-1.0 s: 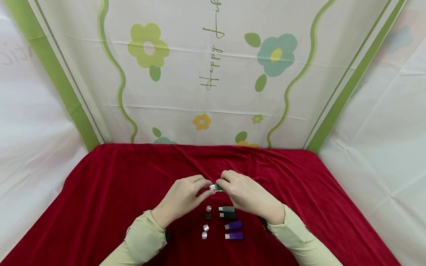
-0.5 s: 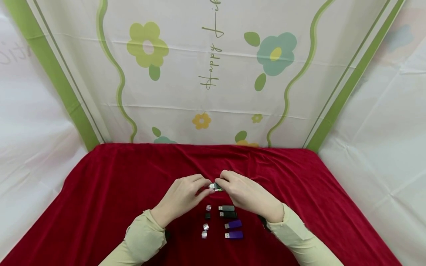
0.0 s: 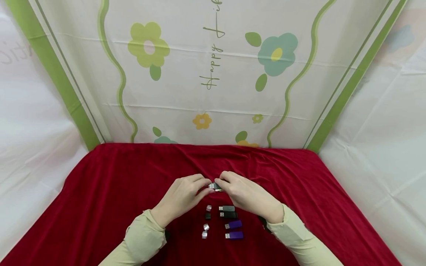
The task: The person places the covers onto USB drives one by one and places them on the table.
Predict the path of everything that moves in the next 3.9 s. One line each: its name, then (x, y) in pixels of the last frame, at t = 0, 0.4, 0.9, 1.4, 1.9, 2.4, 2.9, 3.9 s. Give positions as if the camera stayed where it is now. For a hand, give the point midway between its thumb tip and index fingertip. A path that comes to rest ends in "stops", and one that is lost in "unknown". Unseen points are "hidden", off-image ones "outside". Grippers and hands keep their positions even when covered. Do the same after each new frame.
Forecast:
gray USB drive: (217, 186) (217, 187) (218, 193) (218, 192) (219, 192) (218, 192) (223, 189) (222, 195)
clear USB cap: (212, 185) (211, 186) (212, 192) (212, 192) (212, 192) (211, 192) (217, 189) (216, 195)
left hand: (212, 190) (211, 190) (212, 196) (212, 197) (211, 197) (210, 196) (206, 197) (205, 199)
right hand: (224, 188) (223, 187) (222, 197) (223, 198) (224, 196) (224, 195) (232, 193) (228, 198)

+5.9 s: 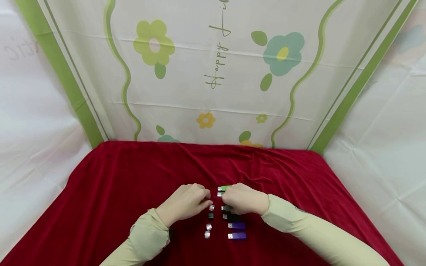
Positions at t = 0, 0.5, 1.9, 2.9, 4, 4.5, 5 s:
gray USB drive: (227, 208) (227, 208) (236, 196) (238, 195) (238, 195) (237, 189) (236, 187)
clear USB cap: (212, 208) (212, 208) hidden hidden hidden (215, 193) (209, 190)
left hand: (209, 205) (209, 205) (211, 209) (209, 210) (209, 209) (212, 202) (206, 196)
right hand: (233, 210) (234, 210) (240, 201) (243, 199) (242, 200) (239, 195) (238, 193)

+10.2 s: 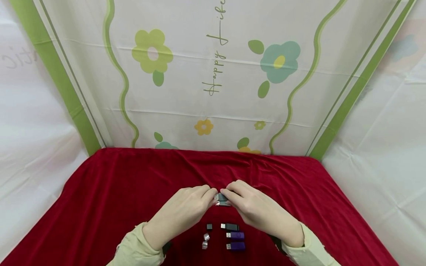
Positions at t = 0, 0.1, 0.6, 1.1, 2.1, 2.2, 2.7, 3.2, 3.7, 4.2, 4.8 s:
left hand: (212, 202) (212, 202) (211, 201) (212, 204) (212, 205) (212, 204) (213, 205) (214, 206) (208, 206) (204, 208) (202, 210)
right hand: (227, 198) (227, 198) (229, 197) (230, 199) (228, 202) (228, 202) (226, 204) (226, 206) (230, 202) (230, 204) (228, 208)

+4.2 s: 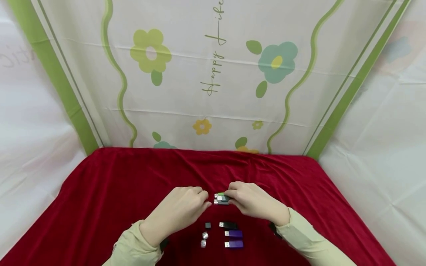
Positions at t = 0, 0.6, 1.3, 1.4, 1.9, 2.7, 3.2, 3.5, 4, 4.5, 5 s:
gray USB drive: (224, 198) (223, 203) (221, 208) stops
clear USB cap: (219, 198) (216, 203) (215, 208) stops
right hand: (228, 202) (227, 206) (224, 213) (225, 214) (225, 213) (227, 215) (228, 214) (228, 214) (231, 228) stops

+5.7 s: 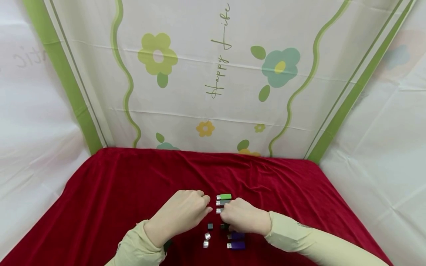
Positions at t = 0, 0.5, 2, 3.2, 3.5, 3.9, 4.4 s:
black USB drive: (226, 227) (226, 227) (243, 212) (239, 212) (239, 210) (240, 207) (243, 204)
black USB cap: (210, 226) (210, 226) (210, 226) (214, 225) (213, 221) (212, 213) (215, 199)
left hand: (203, 213) (204, 213) (206, 224) (211, 228) (210, 225) (210, 219) (214, 204)
right hand: (232, 228) (233, 229) (246, 217) (239, 216) (240, 215) (241, 212) (242, 208)

